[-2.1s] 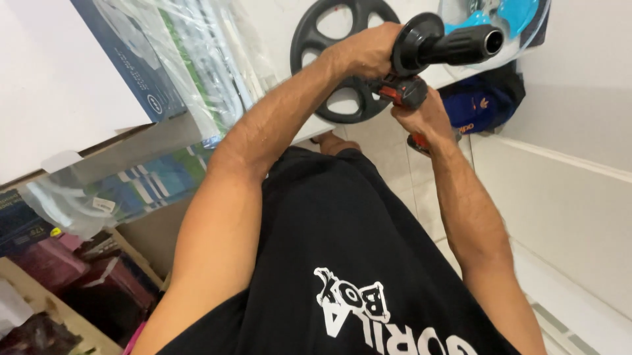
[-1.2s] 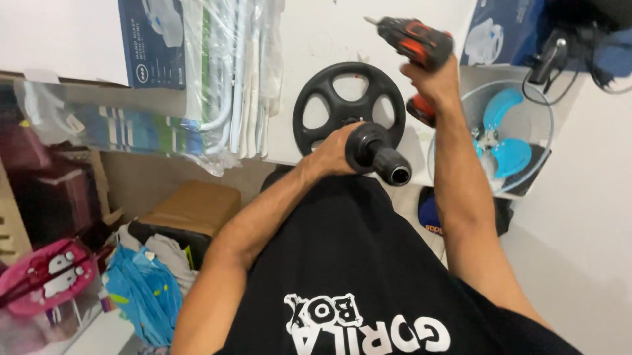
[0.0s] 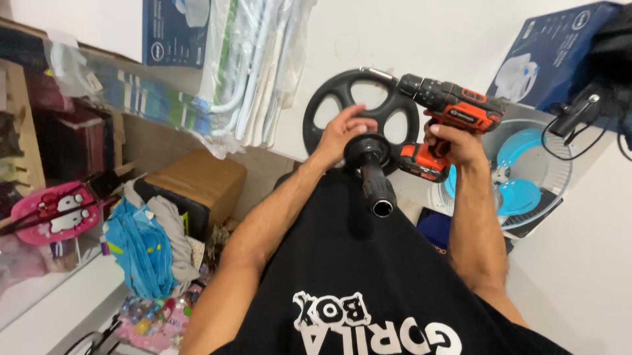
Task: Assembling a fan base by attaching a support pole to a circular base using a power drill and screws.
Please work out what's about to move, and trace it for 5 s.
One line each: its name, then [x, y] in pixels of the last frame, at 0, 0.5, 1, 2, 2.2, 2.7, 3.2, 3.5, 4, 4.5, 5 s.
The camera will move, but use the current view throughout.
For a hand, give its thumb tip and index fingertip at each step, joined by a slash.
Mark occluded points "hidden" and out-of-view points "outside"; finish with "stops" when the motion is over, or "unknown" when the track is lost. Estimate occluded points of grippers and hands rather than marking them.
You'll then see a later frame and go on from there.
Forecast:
orange and black cordless drill: [452, 113] [446, 148] [447, 150] [447, 152] [448, 152] [449, 155] [477, 206] [434, 229] [395, 209] [386, 201] [382, 196]
black fan support pole with collar: [369, 163] [370, 167] [370, 167] [370, 167] [369, 166] [368, 167] [369, 157] [378, 179] [370, 176] stops
small silver screw: [361, 69] [359, 113] [360, 112] [357, 115] [357, 117] [358, 109] [425, 120] hidden hidden hidden hidden
left hand: [362, 128]/[361, 106] [355, 114]/[360, 108] [352, 113]/[358, 108] [349, 112]/[355, 113] [350, 111]/[356, 113] [341, 115]/[347, 107] [362, 168]/[373, 137] [377, 194]/[396, 174] [366, 187]/[366, 184] [367, 187]/[364, 184] [367, 188]/[371, 180]
right hand: [428, 129]/[430, 129] [422, 162]/[425, 163] [420, 163]/[426, 165] [419, 167]/[425, 170] [421, 168]/[427, 170] [420, 168]/[425, 166] [444, 204]/[449, 207] [410, 225]/[413, 230] [377, 218]/[386, 206] [370, 212]/[384, 204] [371, 210]/[380, 210]

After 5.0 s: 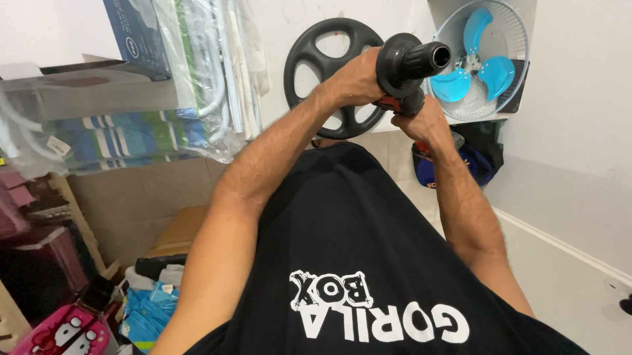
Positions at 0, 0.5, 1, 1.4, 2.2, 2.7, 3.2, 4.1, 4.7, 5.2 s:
orange and black cordless drill: [405, 105] [409, 102] [409, 100] [406, 98] [416, 95] [448, 38] outside [448, 43] [454, 56] [462, 54]
black fan support pole with collar: [401, 66] [401, 65] [401, 65] [401, 65] [398, 63] [392, 63] [385, 70] [388, 57] [378, 70] [383, 65]
small silver screw: hidden hidden hidden hidden hidden hidden outside [349, 24] [374, 27] [378, 22]
left hand: [399, 83]/[399, 75] [402, 86]/[402, 75] [403, 86]/[401, 75] [401, 101]/[404, 76] [397, 84]/[394, 63] [413, 86]/[404, 61] [399, 80]/[400, 52] [405, 47]/outside [393, 52]/[374, 12] [397, 46]/[380, 8]
right hand: [402, 124]/[410, 118] [400, 122]/[408, 111] [400, 121]/[407, 108] [402, 115]/[408, 111] [402, 114]/[408, 99] [428, 54]/[435, 55] outside [421, 70]/[428, 66] [427, 82]/[434, 76] [434, 79]/[440, 75]

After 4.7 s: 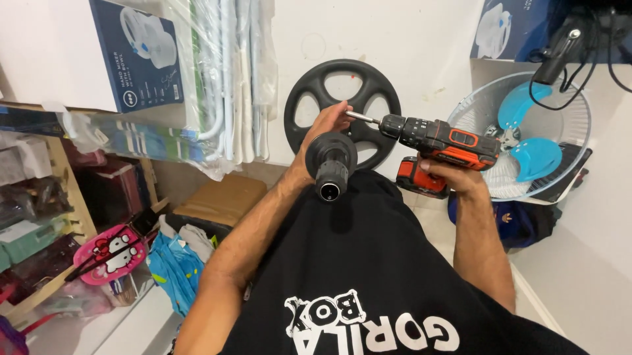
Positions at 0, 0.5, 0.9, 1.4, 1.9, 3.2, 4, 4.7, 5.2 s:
orange and black cordless drill: [446, 148] [454, 150] [455, 151] [456, 153] [454, 155] [440, 146] [391, 155] [386, 155] [384, 153]
small silver screw: [347, 112] [348, 111] [350, 112] [353, 117] [353, 120] [357, 109] [340, 103] stops
left hand: [351, 147]/[344, 102] [353, 144]/[346, 102] [351, 143]/[350, 106] [349, 132]/[356, 105] [352, 127]/[357, 103] [354, 162]/[354, 132] [342, 163]/[349, 147] [340, 153]/[346, 144] [341, 154]/[347, 145]
right hand: [410, 165]/[419, 161] [416, 166]/[425, 163] [417, 167]/[426, 165] [419, 168]/[428, 169] [415, 170]/[426, 172] [426, 165]/[431, 152] [388, 167]/[391, 149] [382, 166]/[388, 146] [377, 168]/[388, 145]

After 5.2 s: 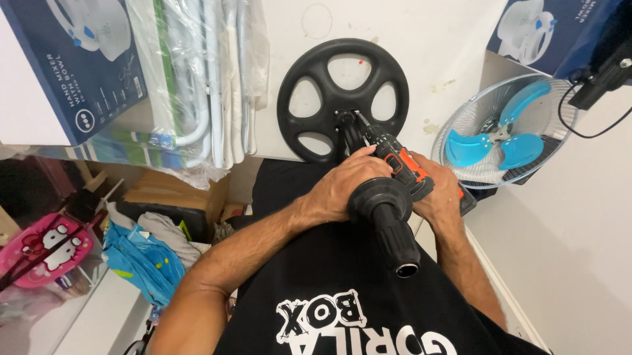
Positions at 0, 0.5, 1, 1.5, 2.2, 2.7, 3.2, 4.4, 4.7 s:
orange and black cordless drill: [402, 166] [401, 165] [403, 162] [402, 160] [402, 144] [460, 169] [420, 161] [397, 137] [383, 159]
black fan support pole with collar: [380, 205] [379, 205] [379, 204] [379, 205] [372, 188] [371, 183] [369, 188] [363, 116] [378, 147]
round black fan base: [343, 104] [343, 104] [343, 104] [343, 104] [343, 104] [343, 104] [358, 114] [342, 95] [336, 103]
left hand: [387, 196]/[390, 184] [387, 196]/[388, 184] [387, 194]/[389, 183] [387, 200]/[389, 183] [385, 212]/[387, 169] [378, 202]/[382, 152] [379, 194]/[381, 153] [371, 135]/[363, 110] [391, 167]/[390, 139]
right hand: [395, 181]/[406, 157] [395, 181]/[406, 156] [400, 179]/[406, 160] [402, 178]/[409, 166] [406, 163]/[412, 150] [445, 186]/[455, 172] [417, 178]/[433, 157] [394, 157]/[414, 138] [386, 202]/[431, 187]

